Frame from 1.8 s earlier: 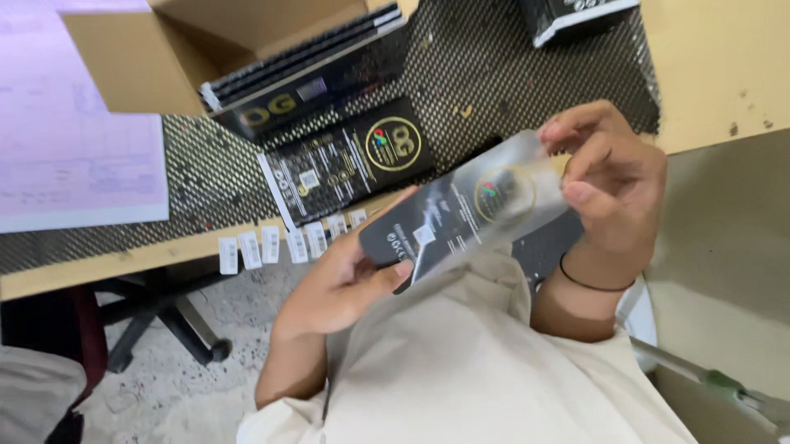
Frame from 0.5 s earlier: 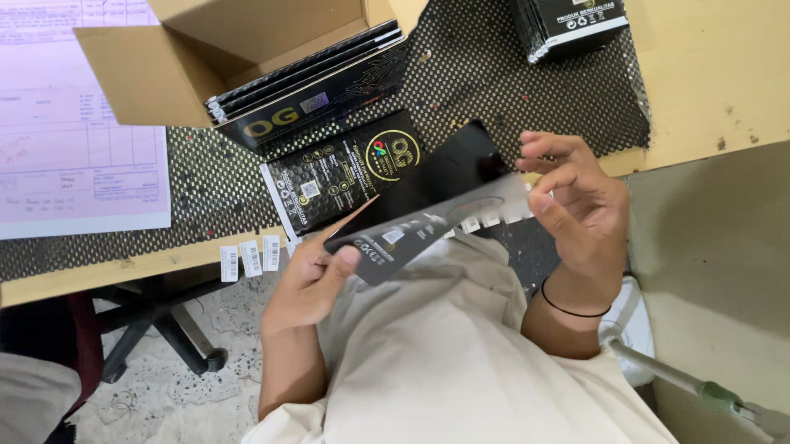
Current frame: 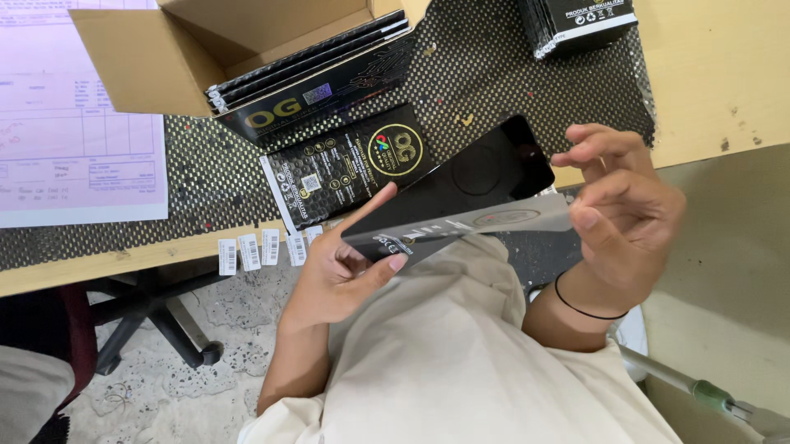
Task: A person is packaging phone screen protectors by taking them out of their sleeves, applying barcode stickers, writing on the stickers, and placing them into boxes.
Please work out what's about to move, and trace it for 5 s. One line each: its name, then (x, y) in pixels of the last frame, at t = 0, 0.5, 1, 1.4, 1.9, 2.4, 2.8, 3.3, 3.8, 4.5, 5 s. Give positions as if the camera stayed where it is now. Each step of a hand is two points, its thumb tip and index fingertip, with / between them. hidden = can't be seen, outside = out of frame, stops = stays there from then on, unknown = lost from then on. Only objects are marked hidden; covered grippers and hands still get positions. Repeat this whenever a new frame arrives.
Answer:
phone screen panel: (451, 191) (436, 186) (437, 182) (435, 203) (505, 283) (431, 239) (394, 218) (416, 218) (418, 218) (521, 193) (598, 146)
black OG sleeve: (348, 166) (348, 166) (348, 166) (348, 166) (348, 166) (348, 166) (348, 166) (348, 166) (348, 166) (359, 165) (389, 207)
white barcode sticker: hidden (557, 196) (557, 196) (557, 196) (557, 196) (557, 196) (562, 190) (473, 219) (431, 208) (543, 171) (638, 149)
clear printed protective film: (469, 226) (451, 203) hidden hidden hidden hidden hidden hidden hidden hidden hidden
left hand: (403, 264)/(394, 197) (404, 265)/(398, 207) (385, 248)/(385, 205) (397, 269)/(407, 224) (418, 303)/(452, 260) (417, 260)/(421, 218) (385, 251)/(373, 200) (429, 263)/(406, 202) (434, 261)/(415, 219) (415, 212)/(372, 124) (442, 238)/(401, 160)
right hand: (576, 211)/(575, 221) (601, 157)/(594, 166) (423, 267)/(409, 265) (506, 164)/(492, 165) (559, 271)/(573, 258) (524, 224)/(518, 161) (558, 199)/(566, 207) (462, 252)/(474, 220) (445, 204)/(488, 139) (557, 176)/(632, 109) (658, 160)/(714, 142)

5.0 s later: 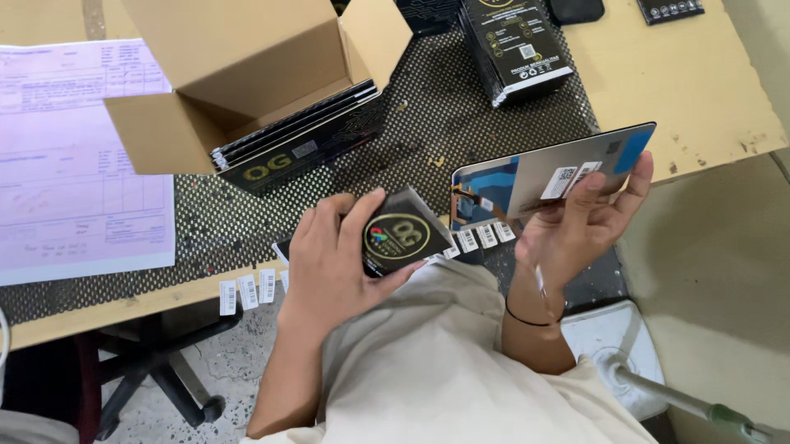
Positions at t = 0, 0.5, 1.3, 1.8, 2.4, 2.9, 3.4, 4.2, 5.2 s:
phone screen panel: (552, 176) (437, 189) hidden hidden hidden hidden hidden hidden hidden
black OG sleeve: (368, 241) (371, 226) (304, 109) hidden hidden hidden hidden hidden hidden
phone screen panel: hidden hidden hidden hidden hidden (459, 215) (549, 188) (427, 208) (399, 179)
black OG sleeve: (518, 37) (518, 37) (520, 30) (474, 153) (358, 227) (371, 229) (357, 205) (313, 213) (313, 213)
left hand: (419, 266)/(376, 200) (423, 247)/(398, 195) (285, 137)/(315, 99) (419, 240)/(342, 120) (428, 223)/(443, 210) (443, 227)/(472, 224) (421, 259)/(395, 202) (417, 289)/(406, 254) (399, 296)/(374, 241)
right hand: (600, 184)/(649, 166) (452, 238)/(462, 198) (509, 124)/(513, 69) (513, 225)/(511, 211) (467, 238)/(454, 216) (457, 235)/(446, 222) (635, 178)/(615, 159) (495, 178)/(500, 164) (549, 213)/(543, 209)

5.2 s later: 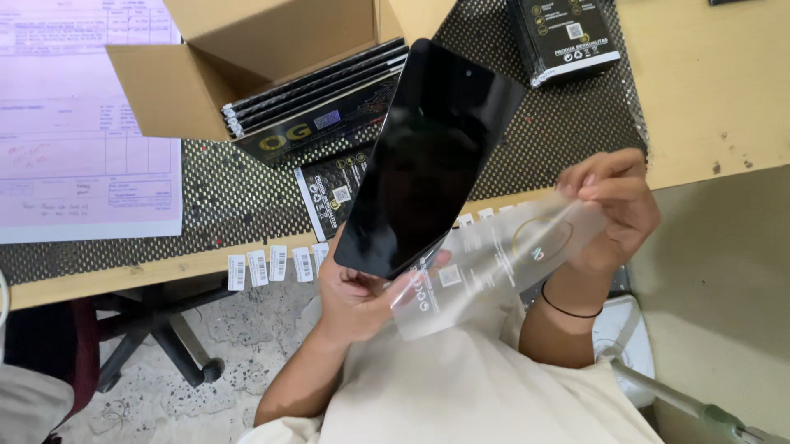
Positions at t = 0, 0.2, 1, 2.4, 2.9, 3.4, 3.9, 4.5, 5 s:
phone screen panel: (430, 160) (422, 166) (367, 180) (454, 217) (410, 173) (440, 178) (441, 200) (482, 240) (446, 208)
clear printed protective film: (494, 265) (483, 271) (424, 274) (472, 221) hidden hidden hidden hidden hidden
left hand: (420, 285)/(397, 226) (410, 283)/(387, 236) (375, 281)/(336, 223) (388, 236)/(406, 230) (341, 232)/(369, 196) (373, 249)/(400, 211) (358, 243)/(394, 218) (400, 255)/(439, 251) (427, 293)/(432, 246)
right hand: (591, 209)/(582, 204) (584, 219)/(572, 218) (508, 240)/(508, 235) (582, 185)/(584, 193) (593, 155)/(583, 165) (427, 241)/(418, 238) (548, 188)/(538, 155) (497, 234)/(523, 211) (450, 242)/(453, 244)

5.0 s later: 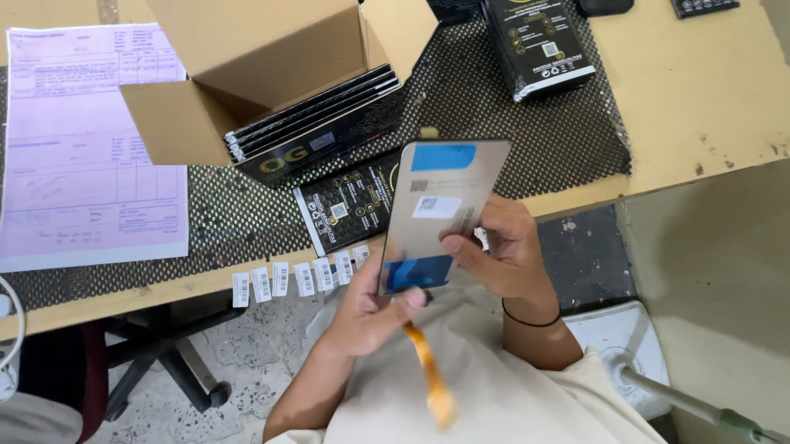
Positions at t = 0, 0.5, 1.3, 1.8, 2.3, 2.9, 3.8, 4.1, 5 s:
phone screen panel: (438, 216) (434, 164) (408, 170) (461, 118) (451, 125) (414, 151) (401, 190) (400, 237) (417, 213)
left hand: (424, 298)/(427, 253) (425, 289)/(443, 291) (431, 294)/(433, 279) (412, 300)/(433, 289) (418, 355)/(411, 341) (445, 366)/(432, 341) (439, 296)/(442, 292) (438, 327)/(422, 303) (380, 274)/(374, 224)
right hand: (443, 247)/(447, 250) (455, 194)/(446, 202) (439, 199)/(431, 210) (480, 150)/(476, 179) (472, 147)/(470, 175) (442, 163)/(468, 206) (430, 196)/(431, 226) (427, 221)/(461, 251) (439, 238)/(447, 257)

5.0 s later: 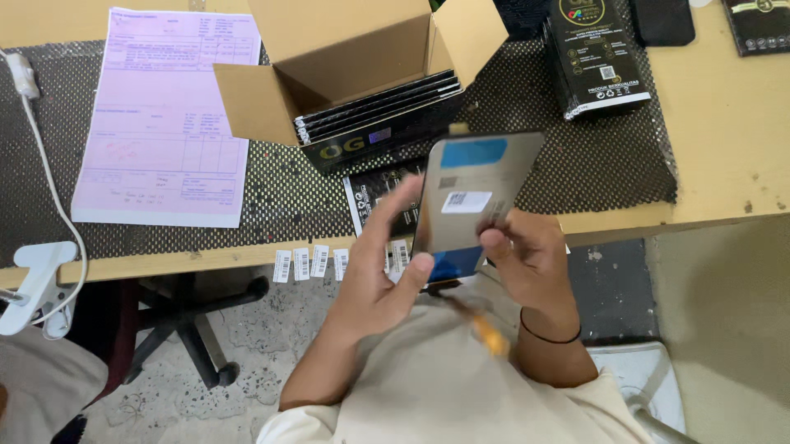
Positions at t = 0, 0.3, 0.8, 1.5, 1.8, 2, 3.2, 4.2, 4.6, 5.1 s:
phone screen panel: (467, 210) (425, 209) (426, 208) (449, 210) (450, 207) (453, 215) (619, 173) hidden hidden hidden
black OG sleeve: (383, 197) (383, 197) (383, 197) (383, 197) (383, 197) (383, 197) (454, 221) (472, 208) (382, 50) (392, 86)
white barcode sticker: (561, 239) (561, 239) (560, 232) (468, 240) (444, 224) (447, 229) (630, 168) hidden hidden hidden
left hand: (428, 262)/(426, 215) (403, 243)/(426, 221) (441, 268)/(419, 217) (459, 270)/(439, 225) (458, 267)/(439, 227) (464, 267)/(447, 231) (475, 260)/(443, 191) (449, 228)/(446, 175) (333, 129)/(374, 85) (418, 136)/(396, 93)
right hand: (484, 237)/(488, 258) (554, 250)/(545, 204) (562, 237)/(567, 241) (469, 255)/(475, 241) (456, 226)/(499, 187) (464, 229)/(523, 166) (640, 188)/(715, 187) (515, 235)/(544, 201) (589, 175)/(607, 149) (580, 176)/(582, 163)

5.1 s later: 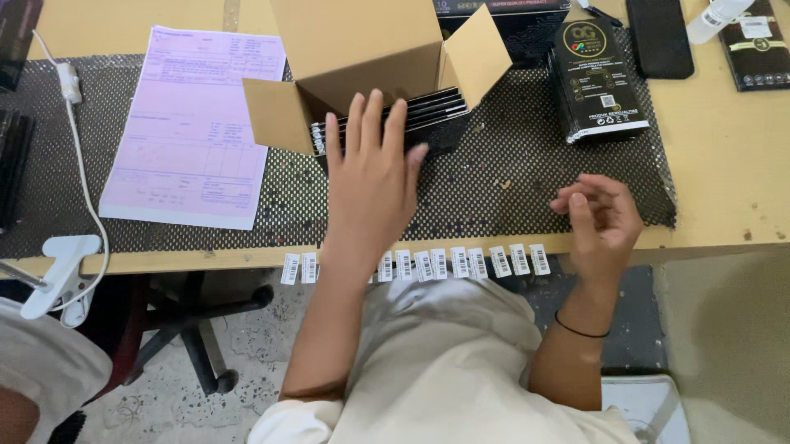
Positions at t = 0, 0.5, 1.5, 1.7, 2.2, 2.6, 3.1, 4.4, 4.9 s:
black OG sleeve: (599, 80) (599, 80) (440, 248) (478, 248) (465, 226) (386, 194) stops
phone screen panel: hidden hidden hidden (539, 257) (570, 221) (591, 229) (492, 225) (459, 182) (445, 203)
clear printed protective film: hidden hidden hidden hidden hidden hidden hidden (517, 287) (488, 297)
left hand: (424, 154)/(405, 115) (449, 254)/(439, 216) (464, 326)/(405, 197) (479, 291)/(459, 222) (477, 258)/(486, 235) (465, 247)/(456, 186) (456, 281)/(453, 262) (463, 286)/(415, 220) (433, 292)/(395, 234)
right hand: (578, 200)/(580, 188) (585, 185)/(594, 163) (494, 327)/(527, 290) (603, 314)/(584, 282) (633, 241)/(630, 217) (687, 235)/(677, 203) (574, 209)/(575, 197) (618, 264)/(604, 259) (583, 282)/(581, 273)

